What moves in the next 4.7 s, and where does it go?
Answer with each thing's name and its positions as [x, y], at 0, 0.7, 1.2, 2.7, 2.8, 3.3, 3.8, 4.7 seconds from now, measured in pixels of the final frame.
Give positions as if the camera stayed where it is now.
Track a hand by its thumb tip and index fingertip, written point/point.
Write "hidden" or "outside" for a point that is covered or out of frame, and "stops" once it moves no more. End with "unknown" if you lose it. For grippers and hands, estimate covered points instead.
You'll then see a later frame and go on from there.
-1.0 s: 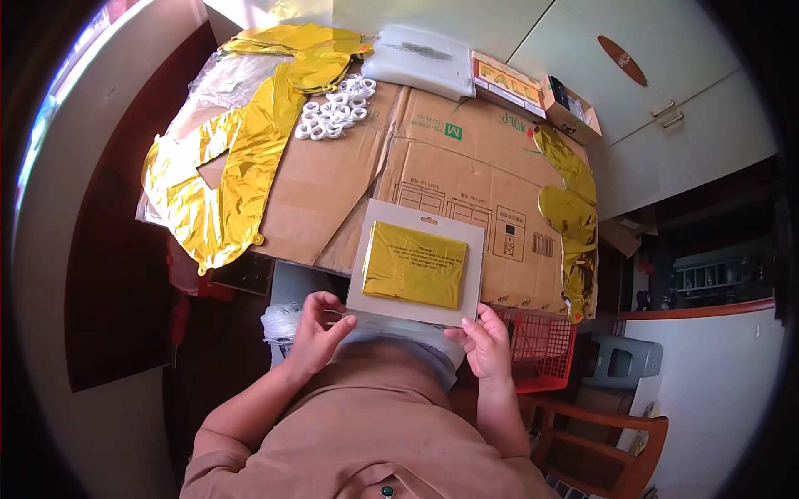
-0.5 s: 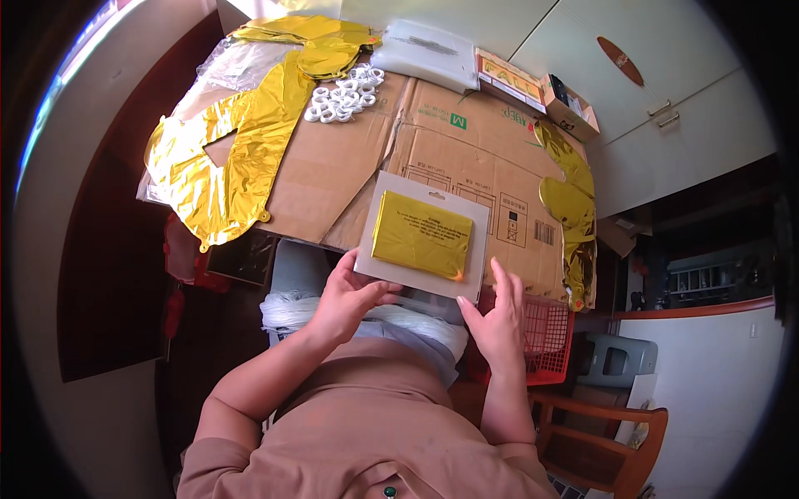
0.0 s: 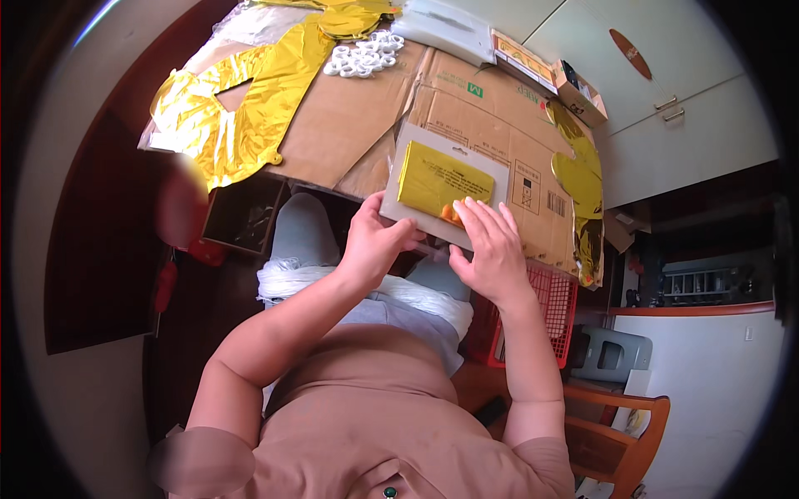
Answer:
clear packet with folded gold foil balloon and backing card: [444, 185] [451, 164] [453, 156] [440, 179] [441, 179] [438, 186] [450, 162] [444, 173]
left hand: [415, 217]/[404, 197] [432, 176]/[431, 171] [434, 167]/[432, 161] [390, 229]/[373, 202] [378, 221]/[361, 194] [438, 221]/[457, 179] [450, 202]/[472, 171] [448, 231]/[464, 193]
right hand: [457, 244]/[462, 203] [480, 196]/[478, 177] [479, 181]/[474, 170] [421, 255]/[433, 208] [420, 256]/[432, 210] [498, 254]/[501, 240] [561, 155]/[560, 158] [610, 111]/[609, 115]

